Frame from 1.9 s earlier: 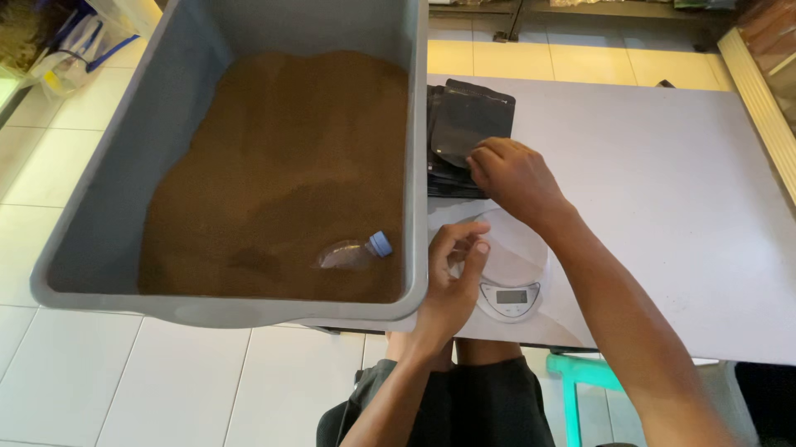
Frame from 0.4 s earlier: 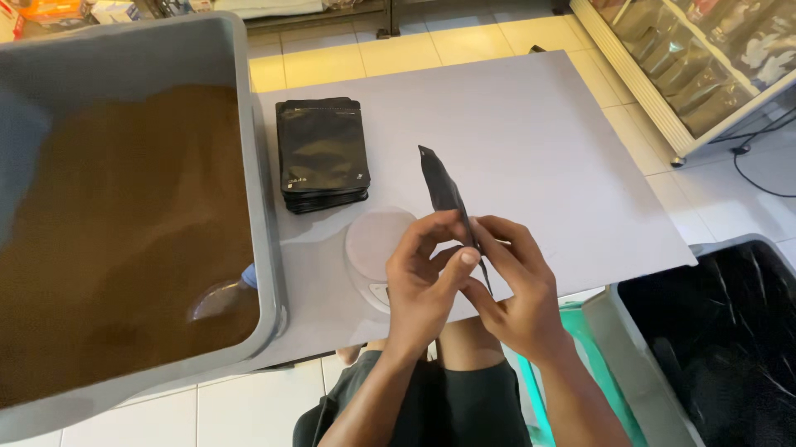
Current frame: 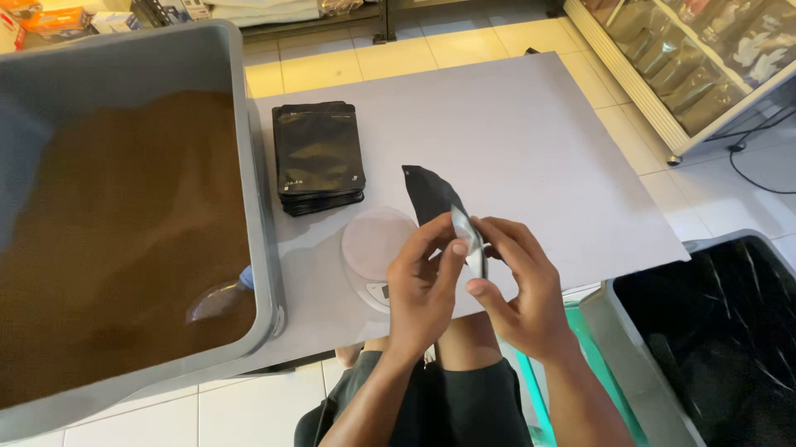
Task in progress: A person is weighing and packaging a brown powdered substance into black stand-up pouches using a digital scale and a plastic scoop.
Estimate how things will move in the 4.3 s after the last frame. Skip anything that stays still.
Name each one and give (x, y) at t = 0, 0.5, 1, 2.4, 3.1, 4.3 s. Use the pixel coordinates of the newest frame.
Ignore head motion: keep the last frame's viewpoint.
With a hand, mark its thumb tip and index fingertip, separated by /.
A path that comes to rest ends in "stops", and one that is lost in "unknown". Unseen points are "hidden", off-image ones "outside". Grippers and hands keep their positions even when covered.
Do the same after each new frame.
black stand-up pouch: (445, 211) (428, 199) (430, 215) (436, 185) (443, 215) (433, 228)
left hand: (459, 242)/(457, 215) (494, 257)/(457, 221) (462, 258)/(427, 205) (493, 262)/(478, 186) (382, 199)/(362, 187) (417, 222)/(414, 182)
right hand: (465, 278)/(473, 221) (484, 248)/(473, 250) (466, 244)/(468, 248) (500, 290)/(489, 215) (482, 296)/(483, 224) (513, 270)/(514, 254)

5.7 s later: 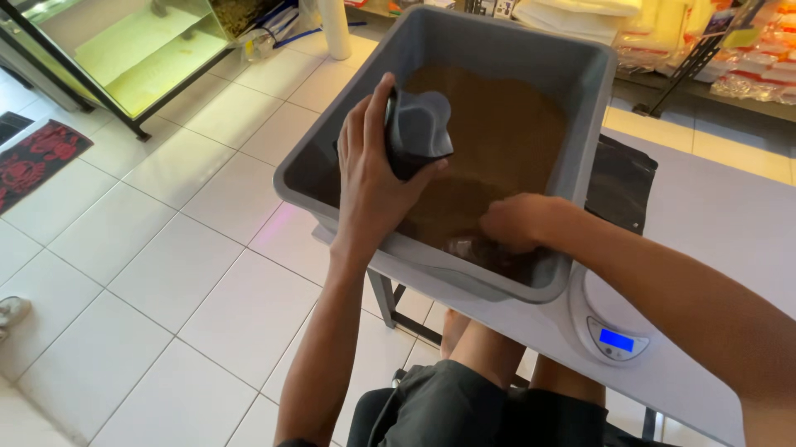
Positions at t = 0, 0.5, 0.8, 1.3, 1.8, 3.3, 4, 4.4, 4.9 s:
black stand-up pouch: (408, 137) (395, 141) (394, 141) (427, 159) (429, 164) (426, 160) (432, 162) (431, 165) (424, 158)
clear plastic bottle scoop with blue cap: (473, 246) (472, 166) (436, 204) (505, 135) (484, 107) (488, 145) (520, 116) (481, 105) (451, 212)
left hand: (444, 163)/(387, 81) (432, 164)/(362, 88) (429, 164)/(359, 88) (450, 195)/(415, 112) (449, 197)/(415, 117) (448, 192)/(406, 111) (455, 197)/(414, 116) (456, 197)/(413, 117) (448, 182)/(396, 107)
right hand: (507, 253)/(504, 240) (493, 171)/(505, 169) (442, 214)/(457, 212) (544, 113)/(547, 138) (527, 115)/(521, 91) (501, 151)/(511, 139) (570, 100)/(553, 114) (529, 115)/(514, 92) (456, 220)/(478, 225)

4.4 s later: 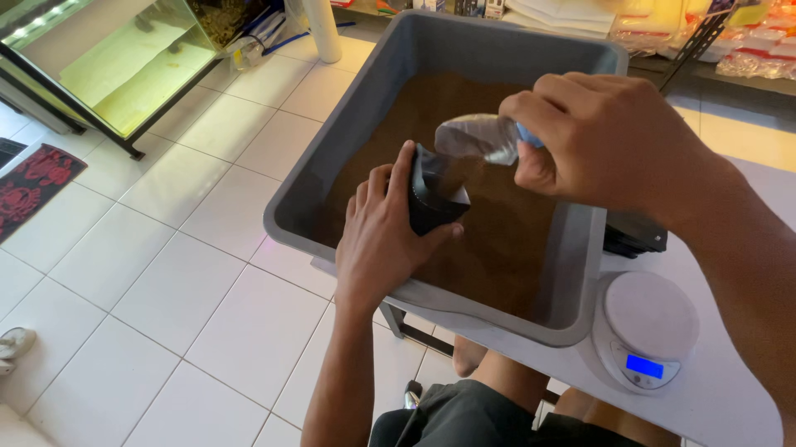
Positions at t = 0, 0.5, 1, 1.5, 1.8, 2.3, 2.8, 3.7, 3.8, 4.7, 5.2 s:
clear plastic bottle scoop with blue cap: (485, 138) (457, 241) (519, 126) (492, 114) (488, 262) (522, 149) (486, 118) (514, 130) (511, 119) (488, 245) (515, 130)
left hand: (461, 229)/(409, 144) (452, 214)/(389, 135) (456, 218)/(397, 138) (458, 220)/(400, 142) (456, 218)/(399, 139) (460, 220)/(403, 141) (461, 221)/(405, 142) (454, 214)/(398, 141) (457, 216)/(400, 142) (452, 211)/(393, 140) (463, 224)/(406, 146)
right hand: (538, 139)/(520, 114) (462, 247)/(486, 249) (569, 102)/(556, 117) (541, 116)/(528, 90) (486, 270)/(519, 265) (567, 121)/(555, 139) (526, 120)/(516, 97) (556, 103)/(543, 122) (567, 91)/(547, 102) (484, 250)/(515, 248) (565, 102)/(551, 115)

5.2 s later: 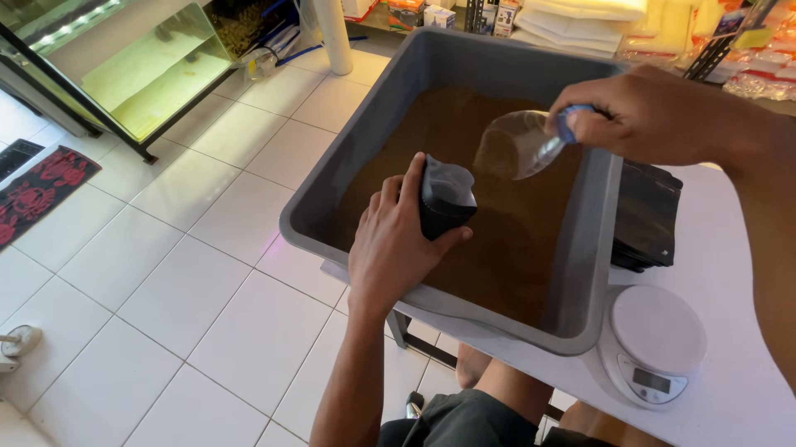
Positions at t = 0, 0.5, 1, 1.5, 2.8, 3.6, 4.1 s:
clear plastic bottle scoop with blue cap: (524, 143) (505, 163) (505, 239) (514, 142) (534, 149) (488, 229) (504, 212)
right hand: (572, 117)/(559, 130) (530, 166)/(534, 154) (520, 229)/(521, 238) (563, 119)/(544, 125) (581, 129)/(562, 140) (502, 230)/(507, 220) (530, 196)/(530, 215)

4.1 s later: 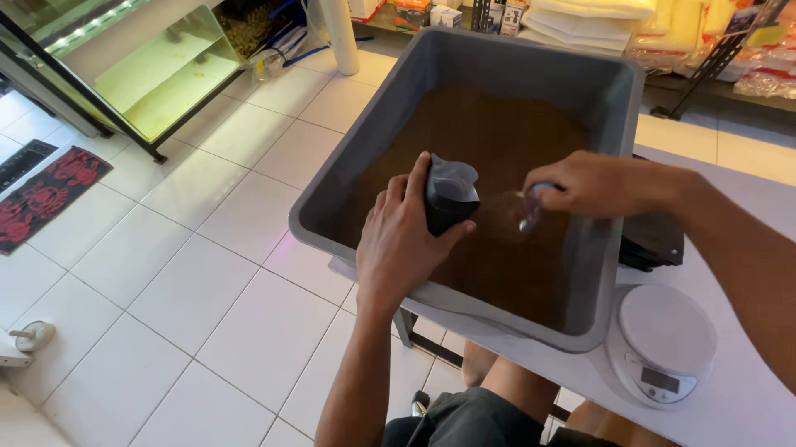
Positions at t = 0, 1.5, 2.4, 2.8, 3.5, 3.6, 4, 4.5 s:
clear plastic bottle scoop with blue cap: (511, 211) (494, 239) (509, 130) (480, 263) (528, 139) (517, 137) (506, 128) (488, 263)
right hand: (538, 195)/(537, 214) (508, 232)/(519, 244) (552, 145)/(539, 114) (492, 267)/(498, 267) (580, 122)/(567, 131) (569, 124)/(553, 122) (555, 137)/(535, 106) (493, 267)/(523, 271)

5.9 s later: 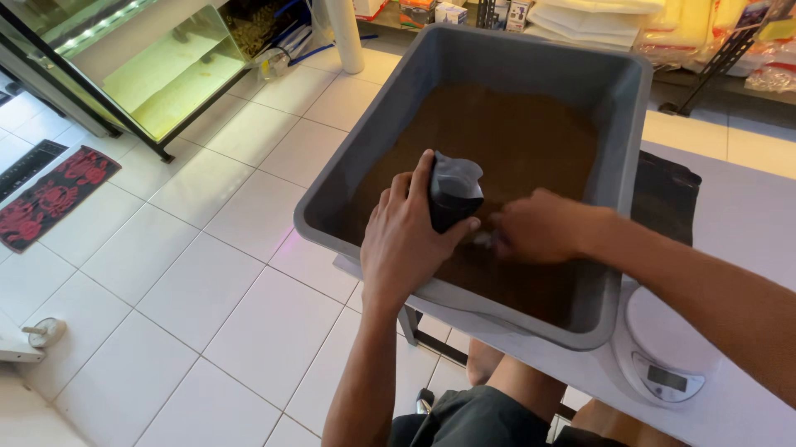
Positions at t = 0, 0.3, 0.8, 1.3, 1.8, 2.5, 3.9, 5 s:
clear plastic bottle scoop with blue cap: (481, 238) (490, 240) (527, 131) (517, 130) (504, 251) (507, 141) (519, 133) (514, 214)
right hand: (494, 246)/(504, 236) (503, 236)/(519, 246) (579, 116)/(564, 123) (549, 143)/(549, 116) (514, 250)/(536, 257) (554, 145)/(536, 131) (574, 117)/(553, 124) (536, 198)/(537, 216)

